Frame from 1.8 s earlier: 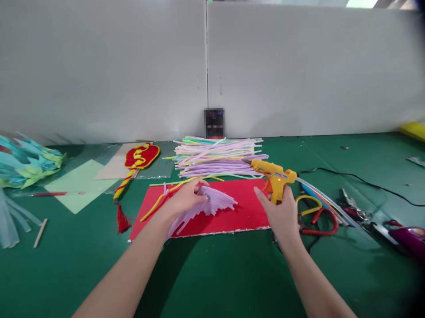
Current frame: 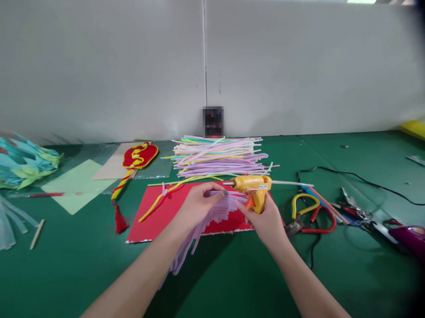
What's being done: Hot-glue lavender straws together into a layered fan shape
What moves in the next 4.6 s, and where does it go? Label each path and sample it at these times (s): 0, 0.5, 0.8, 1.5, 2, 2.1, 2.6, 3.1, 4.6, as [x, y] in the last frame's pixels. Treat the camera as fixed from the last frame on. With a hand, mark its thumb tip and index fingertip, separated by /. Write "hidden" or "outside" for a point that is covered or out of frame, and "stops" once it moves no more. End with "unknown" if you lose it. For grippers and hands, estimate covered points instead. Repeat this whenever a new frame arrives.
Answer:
yellow hot glue gun: [254, 186] [257, 187] [263, 184] [271, 179] [262, 183] [261, 183] [260, 184] [260, 184] [265, 181]
layered lavender straw fan: [220, 208] [219, 210] [221, 208] [214, 204] [214, 201] [214, 201] [217, 199] [216, 200] [209, 193]
left hand: [225, 192]/[226, 193] [223, 194]/[228, 188] [224, 196]/[230, 191] [217, 193]/[223, 192] [209, 194]/[217, 193] [209, 195]/[218, 194] [209, 196]/[216, 194] [209, 194]/[216, 193] [202, 191]/[208, 186]
right hand: [238, 203]/[248, 198] [240, 202]/[249, 196] [242, 199]/[253, 194] [253, 195]/[262, 185] [257, 199]/[264, 196] [257, 199]/[264, 197] [258, 200]/[265, 199] [259, 199]/[266, 200] [264, 198]/[268, 196]

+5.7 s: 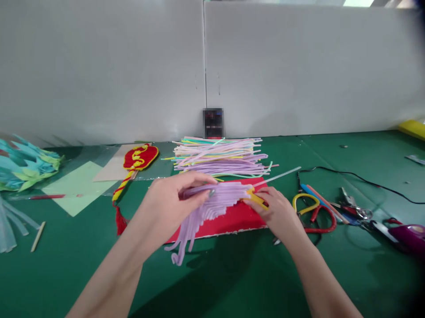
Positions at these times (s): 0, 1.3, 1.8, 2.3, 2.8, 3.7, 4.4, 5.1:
yellow hot glue gun: [254, 198] [252, 186] stops
layered lavender straw fan: [212, 201] [216, 223] [216, 223] [214, 221] [218, 211] [232, 205] [241, 214] [242, 218]
left hand: [206, 191]/[212, 185] [221, 209]/[226, 205] [221, 208]/[226, 205] [219, 205]/[225, 203] [219, 198]/[224, 195] [227, 195]/[234, 185] [239, 204]/[245, 187] [239, 207]/[246, 190]
right hand: [250, 200]/[253, 197] [247, 210]/[246, 214] [247, 210]/[246, 213] [248, 208]/[246, 210] [253, 197]/[247, 193] [248, 195]/[244, 202] [250, 196]/[245, 199] [252, 194]/[249, 199]

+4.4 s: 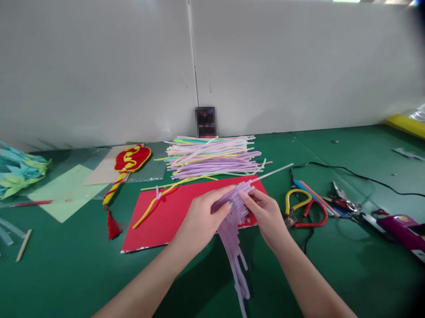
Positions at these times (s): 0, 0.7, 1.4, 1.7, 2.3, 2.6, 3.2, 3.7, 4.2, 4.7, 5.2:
layered lavender straw fan: [232, 213] [234, 216] [233, 218] [233, 218] [232, 218] [233, 218] [234, 218] [233, 219] [234, 216] [214, 191] [201, 180]
left hand: [230, 203]/[237, 186] [231, 206]/[238, 189] [229, 205]/[238, 188] [230, 206]/[239, 189] [229, 205]/[238, 186] [230, 205]/[239, 187] [230, 206]/[239, 188] [228, 207]/[240, 188] [231, 204]/[238, 188] [208, 186]/[210, 171] [194, 173]/[192, 166]
right hand: [241, 194]/[237, 198] [244, 192]/[241, 197] [241, 194]/[238, 199] [241, 193]/[238, 199] [245, 191]/[242, 196] [245, 192]/[242, 197] [244, 192]/[242, 196] [243, 193]/[241, 197] [248, 190]/[247, 193] [256, 185]/[252, 186] [246, 199]/[251, 202]

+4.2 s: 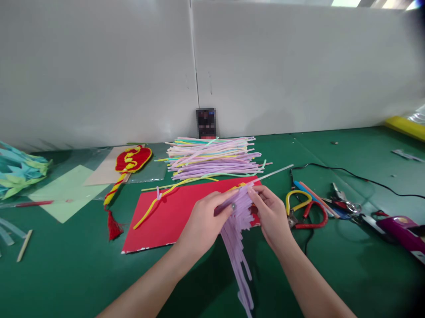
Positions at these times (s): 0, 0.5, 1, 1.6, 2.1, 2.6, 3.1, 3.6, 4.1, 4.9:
yellow hot glue gun: [240, 186] [240, 186] [239, 193] [279, 171] [287, 169] [267, 179] stops
layered lavender straw fan: [236, 217] [216, 192] [202, 181] [196, 193] [202, 198] [201, 200] [210, 201] [215, 207] [210, 211] [218, 210]
left hand: [232, 205]/[239, 189] [209, 187]/[211, 173] [195, 175]/[194, 168] [186, 194]/[182, 193] [203, 208]/[196, 198] [202, 209]/[196, 197] [208, 210]/[201, 199] [201, 204]/[194, 197] [187, 201]/[184, 192] [225, 224]/[218, 201]
right hand: [249, 191]/[248, 194] [257, 187]/[252, 187] [247, 200]/[251, 203] [280, 181]/[283, 180] [289, 184]/[300, 178] [278, 188]/[277, 182] [243, 193]/[249, 196] [239, 199]/[250, 198] [231, 202]/[242, 202] [228, 206]/[221, 196]

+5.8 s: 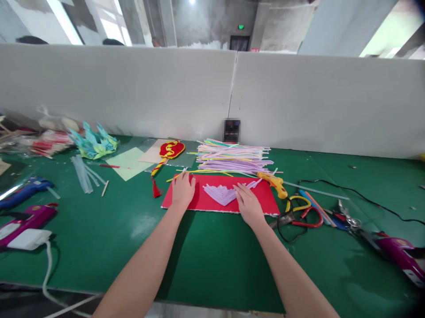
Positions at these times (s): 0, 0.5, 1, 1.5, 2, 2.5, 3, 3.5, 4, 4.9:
single lavender straw: hidden hidden hidden hidden hidden [241, 147] [249, 144] [283, 165] [236, 191] [231, 195]
left hand: [193, 178]/[191, 173] [205, 180]/[207, 178] [207, 185]/[213, 180] [214, 191]/[221, 188] [214, 191]/[220, 189] [214, 191]/[221, 189] [214, 192]/[221, 189] [212, 186]/[216, 184] [223, 195]/[226, 196] [221, 198]/[219, 197]
right hand: [237, 193]/[233, 186] [236, 193]/[233, 185] [228, 204]/[233, 182] [239, 177]/[237, 177] [234, 164]/[233, 167] [243, 151]/[239, 149] [253, 149]/[251, 146] [255, 162]/[255, 164] [234, 188]/[231, 191] [228, 192]/[227, 198]

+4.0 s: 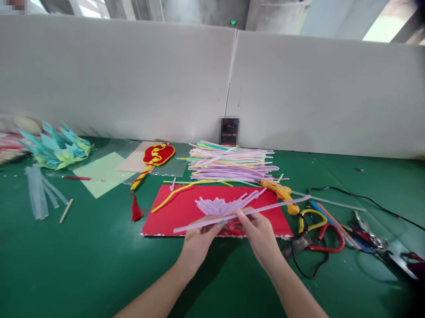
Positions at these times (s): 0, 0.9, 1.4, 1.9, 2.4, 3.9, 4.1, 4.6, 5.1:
single lavender straw: [240, 214] [234, 219] [235, 226] [238, 214] [238, 212] [235, 212] [235, 212] [234, 212] [237, 217]
left hand: [224, 221]/[227, 220] [221, 224]/[218, 222] [232, 243]/[231, 242] [218, 222]/[219, 224] [228, 239]/[235, 218] [226, 239]/[225, 215] [220, 231]/[225, 214] stops
right hand: [239, 212]/[234, 213] [231, 217]/[229, 223] [230, 227]/[232, 233] [235, 215]/[235, 221] [229, 219]/[228, 219] [232, 214]/[234, 221] [232, 218]/[232, 217] [235, 219]/[230, 217] [237, 219]/[233, 220]

